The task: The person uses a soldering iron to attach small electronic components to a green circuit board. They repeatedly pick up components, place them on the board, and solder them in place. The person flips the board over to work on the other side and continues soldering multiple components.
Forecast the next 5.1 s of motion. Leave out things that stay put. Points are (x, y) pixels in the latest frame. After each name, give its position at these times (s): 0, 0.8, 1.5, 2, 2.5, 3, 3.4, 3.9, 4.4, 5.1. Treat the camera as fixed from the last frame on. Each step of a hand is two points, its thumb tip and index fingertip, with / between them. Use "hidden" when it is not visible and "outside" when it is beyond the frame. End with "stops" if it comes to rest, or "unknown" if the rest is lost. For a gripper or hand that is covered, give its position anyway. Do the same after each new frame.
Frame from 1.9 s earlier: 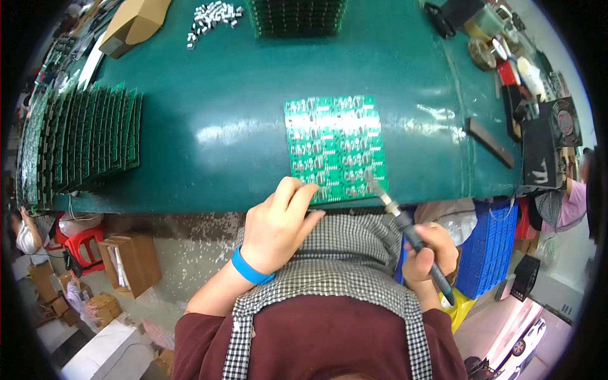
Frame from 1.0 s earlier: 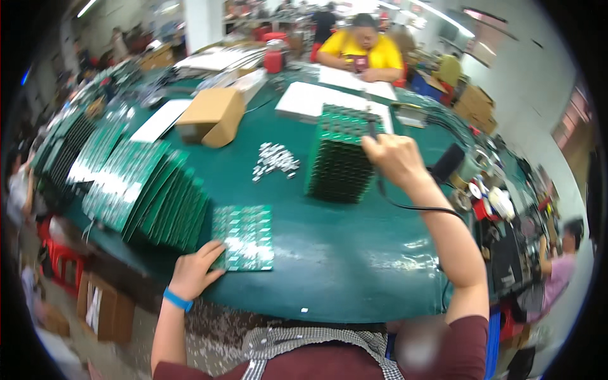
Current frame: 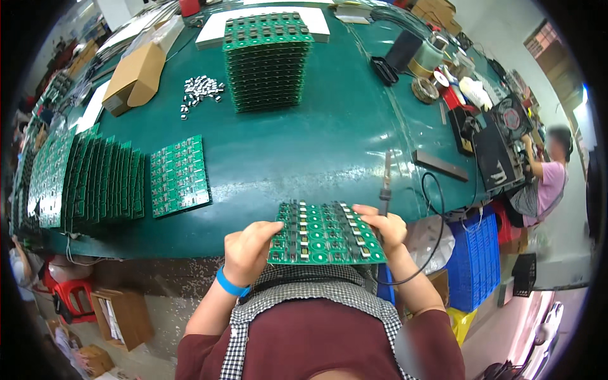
soldering iron: (385, 197) (374, 191) (369, 186) (354, 186) (355, 187) (372, 189) (362, 188) (355, 196) (383, 199) (399, 222)
green circuit board: (325, 234) (321, 226) (314, 229) stops
left hand: (271, 234)/(279, 221) (271, 234)/(274, 223) (261, 239)/(270, 228) (263, 233)/(269, 227) (260, 234)/(268, 224) (257, 237)/(268, 224) (265, 236)/(269, 230) (263, 242)/(269, 234) (258, 238)/(268, 226) (261, 238)/(270, 228)
right hand: (359, 222)/(363, 216) (351, 218)/(354, 210) (345, 217)/(347, 205) (341, 221)/(340, 205) (339, 210)/(344, 198) (346, 214)/(356, 205) (342, 217)/(348, 205) (342, 225)/(346, 214) (355, 222)/(370, 218) (371, 245)/(378, 236)

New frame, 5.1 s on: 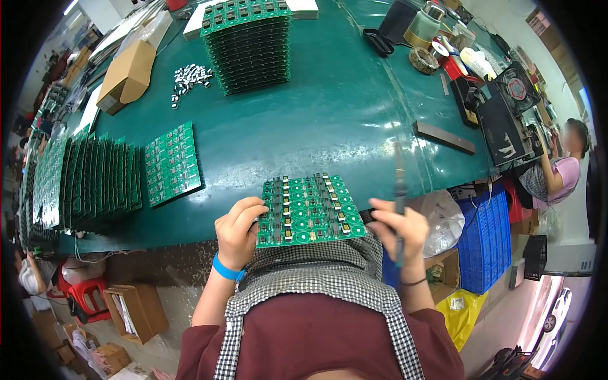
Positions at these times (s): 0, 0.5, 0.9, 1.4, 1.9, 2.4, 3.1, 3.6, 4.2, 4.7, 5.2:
soldering iron: (400, 198) (379, 199) (376, 194) (387, 179) (385, 179) (382, 183) (383, 182) (387, 182) (364, 143) (368, 139) (358, 159)
green circuit board: (308, 210) (306, 214) (307, 214) (321, 207) (321, 206) (317, 213) (319, 213) (323, 211) (301, 175) (300, 169) (300, 169)
left hand: (255, 220)/(262, 209) (254, 223)/(261, 213) (260, 226)/(264, 214) (274, 220)/(272, 209) (271, 219)/(272, 207) (278, 231)/(294, 213) (273, 234)/(274, 221) (273, 230)/(276, 224) (267, 171)/(256, 175) (261, 136)/(262, 131) (303, 151)/(304, 141)
right hand: (371, 223)/(376, 213) (358, 219)/(359, 214) (355, 212)/(358, 209) (368, 203)/(369, 194) (364, 203)/(367, 195) (361, 205)/(365, 200) (362, 202)/(365, 197) (366, 205)/(369, 196) (343, 164)/(349, 157) (376, 155)/(371, 139) (360, 161)/(360, 153)

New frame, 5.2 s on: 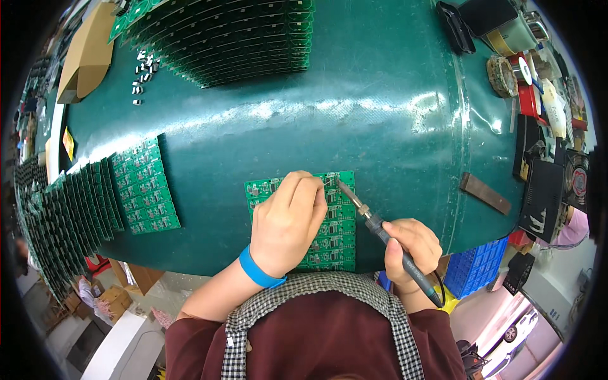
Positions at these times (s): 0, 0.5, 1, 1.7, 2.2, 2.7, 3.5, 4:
soldering iron: (383, 233) (380, 236) (385, 242) (391, 242) (377, 249) (372, 256) (372, 265) (375, 276)
thin solder wire: (328, 185) hidden hidden hidden (326, 203) hidden hidden (330, 228)
left hand: (315, 192)/(317, 188) (315, 191)/(319, 187) (317, 197)/(320, 191) (309, 206)/(312, 203) (314, 207)/(316, 202) (319, 209)/(320, 205) (324, 221)/(325, 217) (318, 232)/(322, 229)
right hand: (384, 237)/(388, 225) (378, 237)/(382, 225) (386, 246)/(392, 232) (387, 253)/(396, 238) (380, 250)/(384, 240) (375, 258)/(378, 249) (378, 268)/(378, 260) (380, 278)/(380, 269)

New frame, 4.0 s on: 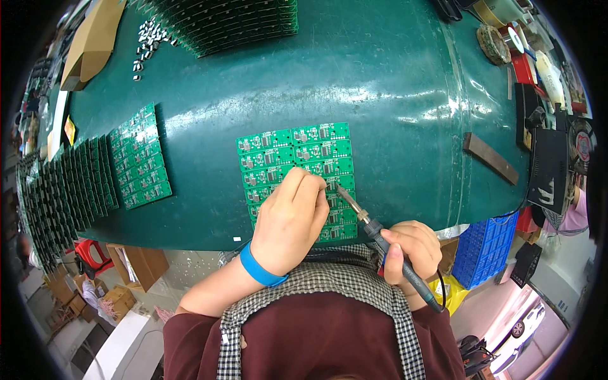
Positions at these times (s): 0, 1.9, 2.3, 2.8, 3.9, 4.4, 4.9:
soldering iron: (382, 240) (380, 262) (381, 268) (376, 274) (390, 286) (392, 279) (383, 281)
thin solder wire: (330, 189) (329, 210) hidden hidden (307, 234) (258, 208) (173, 198)
left hand: (317, 195)/(321, 188) (317, 215)/(318, 212) (318, 222)/(320, 219) (324, 222)/(324, 221) (300, 237)/(293, 236) (245, 214)/(246, 211) (163, 205)/(161, 197)
right hand: (388, 242)/(387, 232) (387, 260)/(387, 252) (385, 268)/(384, 257) (381, 272)/(379, 264) (397, 290)/(397, 279) (402, 293)/(402, 276) (392, 288)/(390, 277)

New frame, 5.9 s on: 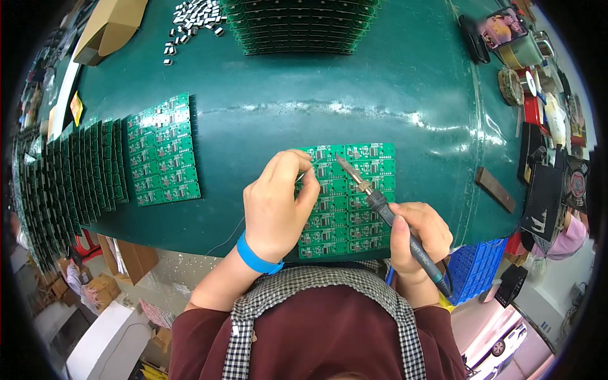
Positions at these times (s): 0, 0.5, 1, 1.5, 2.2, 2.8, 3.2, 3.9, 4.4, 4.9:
soldering iron: (387, 214) (374, 210) (362, 218) (365, 213) (371, 229) (365, 235) (371, 245) (379, 256) (369, 259) (374, 270)
thin solder wire: (302, 175) (312, 162) (316, 164) (315, 161) (313, 178) (317, 180) (316, 193) (318, 204) (323, 207) (323, 221)
left hand: (306, 173)/(303, 170) (305, 167)/(304, 164) (307, 170)/(306, 166) (305, 168)/(305, 162) (300, 187)/(302, 181) (305, 189)/(307, 185) (304, 201)/(306, 196) (307, 211)/(309, 208) (310, 216)/(315, 211) (312, 227)/(314, 224)
right hand: (389, 214)/(394, 205) (374, 210)/(381, 202) (362, 226)/(363, 215) (365, 220)/(368, 207) (374, 234)/(376, 222) (368, 240)/(369, 227) (377, 249)/(375, 237) (383, 259)/(381, 248) (374, 263)/(373, 253) (379, 272)/(378, 264)

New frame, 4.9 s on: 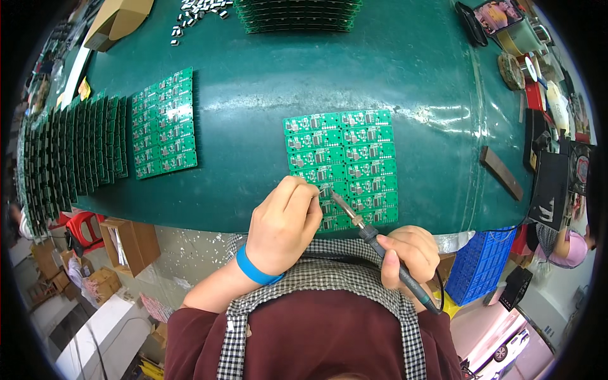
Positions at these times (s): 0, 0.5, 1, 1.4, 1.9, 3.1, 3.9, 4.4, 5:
soldering iron: (378, 245) (373, 249) (375, 256) (373, 262) (375, 270) (425, 198) outside hidden (588, 170)
green circuit board: (343, 171) (343, 171) (343, 171) (343, 171) (343, 171) (264, 138) (161, 116) (175, 109) (166, 117)
green circuit board: hidden hidden hidden hidden hidden outside outside hidden (577, 127)
thin solder wire: (323, 192) (326, 195) (324, 205) (326, 209) (325, 220) hidden hidden hidden hidden
left hand: (313, 199)/(313, 194) (312, 200)/(317, 197) (316, 213)/(315, 209) (314, 215)/(318, 213) (316, 227)/(317, 223) (211, 189)/(208, 161) (213, 149)/(189, 125) (168, 120)/(133, 115) (157, 137)/(135, 129)
right hand: (383, 248)/(382, 238) (377, 253)/(377, 242) (381, 260)/(379, 250) (379, 266)/(376, 257) (381, 273)/(377, 264) (397, 204)/(407, 175) outside unknown

